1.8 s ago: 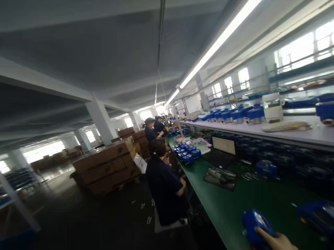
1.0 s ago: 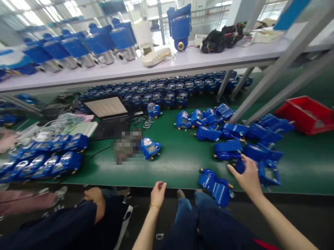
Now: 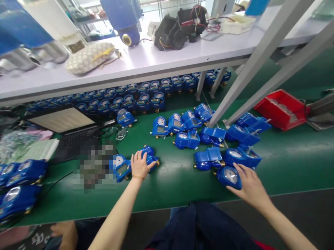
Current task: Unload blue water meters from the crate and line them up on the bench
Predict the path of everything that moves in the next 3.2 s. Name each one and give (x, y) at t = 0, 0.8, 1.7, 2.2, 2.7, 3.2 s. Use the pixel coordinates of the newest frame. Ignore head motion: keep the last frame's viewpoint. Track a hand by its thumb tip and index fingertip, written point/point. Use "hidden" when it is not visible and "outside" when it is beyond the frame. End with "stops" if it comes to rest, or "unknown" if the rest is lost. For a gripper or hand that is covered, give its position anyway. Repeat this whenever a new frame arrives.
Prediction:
blue water meter: (149, 158) (133, 144) stops
blue water meter: (234, 178) (161, 168) (143, 160) stops
blue water meter: (209, 159) (209, 159) (168, 158) (173, 158) stops
blue water meter: (243, 157) (243, 157) (243, 157) (243, 157) (237, 157) (192, 167)
blue water meter: (187, 140) (187, 140) (187, 140) (176, 139) (172, 140) (172, 140)
left hand: (155, 162)/(147, 153) (151, 162)/(144, 153) (151, 166)/(142, 154) (157, 176)/(145, 169) (169, 179)/(157, 169) (184, 181)/(177, 168)
right hand: (227, 183)/(229, 164) (167, 170)/(170, 155) (174, 166)/(178, 151) (181, 144)/(186, 138) (247, 144)/(245, 148) (204, 155)/(202, 154)

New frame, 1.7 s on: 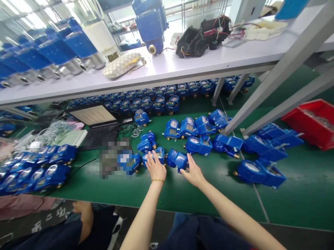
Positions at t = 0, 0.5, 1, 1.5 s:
blue water meter: (260, 172) (260, 172) (256, 171) (201, 173)
blue water meter: (199, 144) (187, 142) (184, 142) (184, 142)
left hand: (161, 165)/(154, 152) (165, 176)/(155, 167) (177, 181)/(166, 169) (191, 186)/(186, 171)
right hand: (182, 169)/(189, 154) (192, 148)/(197, 143) (269, 159)/(267, 163) (216, 163)/(214, 161)

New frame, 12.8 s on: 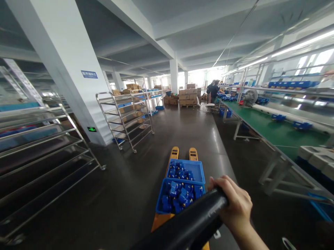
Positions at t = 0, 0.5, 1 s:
yellow pallet jack: (175, 224) (169, 165) (163, 147)
blue crate full of meters: (180, 197) (173, 150) (167, 137)
partly filled blue crate: (186, 172) (178, 138) (170, 127)
right hand: (211, 186)/(213, 191) (178, 152)/(175, 153) (170, 143)/(169, 137)

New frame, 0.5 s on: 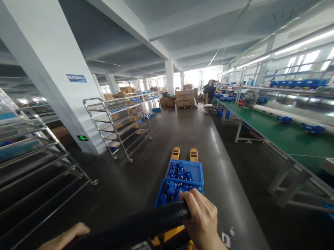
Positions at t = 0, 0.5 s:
yellow pallet jack: (175, 229) (162, 176)
blue crate full of meters: (179, 193) (168, 160)
partly filled blue crate: (185, 172) (171, 145)
right hand: (187, 198)/(182, 201) (173, 172)/(170, 162)

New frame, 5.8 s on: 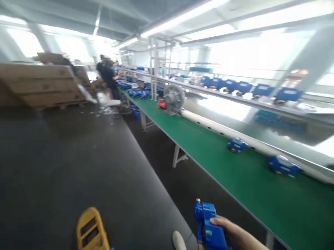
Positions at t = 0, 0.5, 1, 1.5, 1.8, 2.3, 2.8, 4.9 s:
blue water meter: (210, 225) (269, 198) (258, 164) (260, 165) (258, 157) (259, 155) (259, 152) hidden
blue water meter: hidden (213, 160) (225, 130) (224, 124) (225, 123) (225, 125) (225, 125) hidden
right hand: (213, 222)/(206, 221) (264, 188)/(274, 195) (251, 159)/(264, 162) (253, 158)/(267, 164) (253, 152)/(266, 156) (254, 150)/(265, 153) (256, 147)/(270, 151) outside

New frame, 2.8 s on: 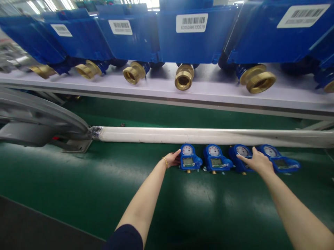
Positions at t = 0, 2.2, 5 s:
blue water meter: (190, 158) hidden (214, 164)
blue water meter: hidden outside (301, 158)
right hand: (239, 155)/(254, 150) outside (305, 164)/(312, 153)

